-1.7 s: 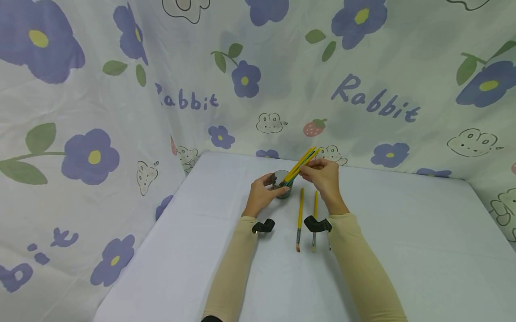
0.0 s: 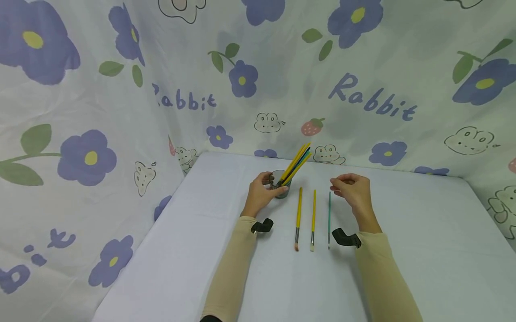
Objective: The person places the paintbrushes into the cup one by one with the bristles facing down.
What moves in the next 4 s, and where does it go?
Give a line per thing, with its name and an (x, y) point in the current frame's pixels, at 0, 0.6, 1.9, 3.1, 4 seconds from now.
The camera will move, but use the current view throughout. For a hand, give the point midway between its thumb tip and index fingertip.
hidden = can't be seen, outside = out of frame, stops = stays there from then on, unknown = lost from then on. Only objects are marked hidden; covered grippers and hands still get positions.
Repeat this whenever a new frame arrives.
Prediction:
thin teal paintbrush: (330, 219) (330, 219) (334, 220) (330, 210) (326, 185)
right hand: (327, 180) (328, 194) (325, 212) (326, 197) (328, 179)

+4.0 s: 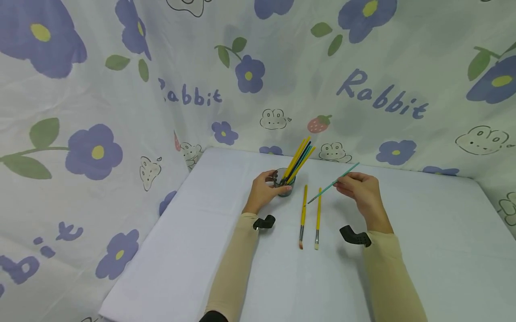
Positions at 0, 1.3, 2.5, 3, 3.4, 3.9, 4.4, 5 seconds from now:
thin teal paintbrush: (333, 183) (313, 164) (300, 171) stops
right hand: (335, 178) (314, 159) (300, 165) (308, 168) (316, 177) (320, 188) (316, 196) (312, 205)

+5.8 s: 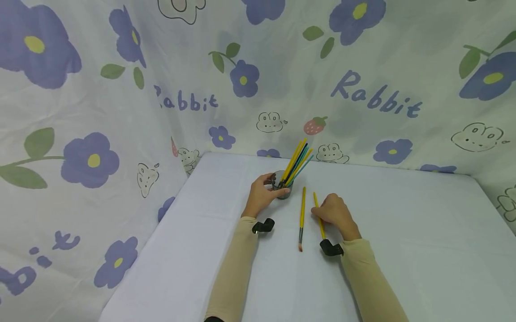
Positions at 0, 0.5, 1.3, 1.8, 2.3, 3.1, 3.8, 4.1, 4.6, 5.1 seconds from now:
yellow paintbrush with pale bristles: (320, 222) (321, 211) (327, 194) (331, 183) (330, 174) (321, 164) (309, 165) (308, 165) (304, 168) (299, 173)
right hand: (310, 215) (316, 200) (328, 187) (330, 179) (328, 171) (317, 160) (307, 159) (305, 160) (300, 164) (296, 169)

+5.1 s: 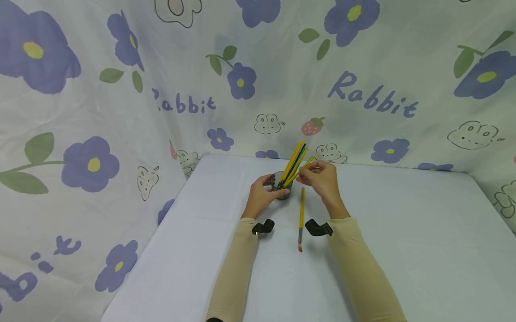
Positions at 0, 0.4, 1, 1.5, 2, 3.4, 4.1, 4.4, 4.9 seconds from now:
yellow paintbrush with orange-brown bristles: (302, 219) (302, 219) (302, 219) (302, 219) (302, 219) (301, 218) (306, 206) (308, 201) (313, 191)
right hand: (294, 169) (298, 171) (309, 179) (309, 189) (302, 196) (294, 212) (301, 200) (305, 194) (309, 186)

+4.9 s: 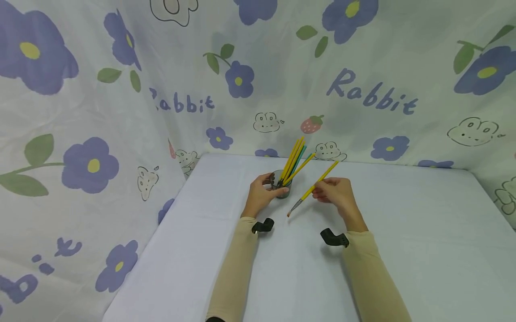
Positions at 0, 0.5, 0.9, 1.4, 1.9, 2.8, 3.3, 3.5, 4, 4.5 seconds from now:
yellow paintbrush with orange-brown bristles: (312, 190) (314, 182) (314, 175) (315, 168) (312, 163) (304, 165) (299, 169) (298, 169) (294, 170) (295, 172)
right hand: (309, 185) (311, 178) (311, 172) (310, 165) (307, 161) (297, 165) (292, 168) (291, 169) (288, 171) (300, 168)

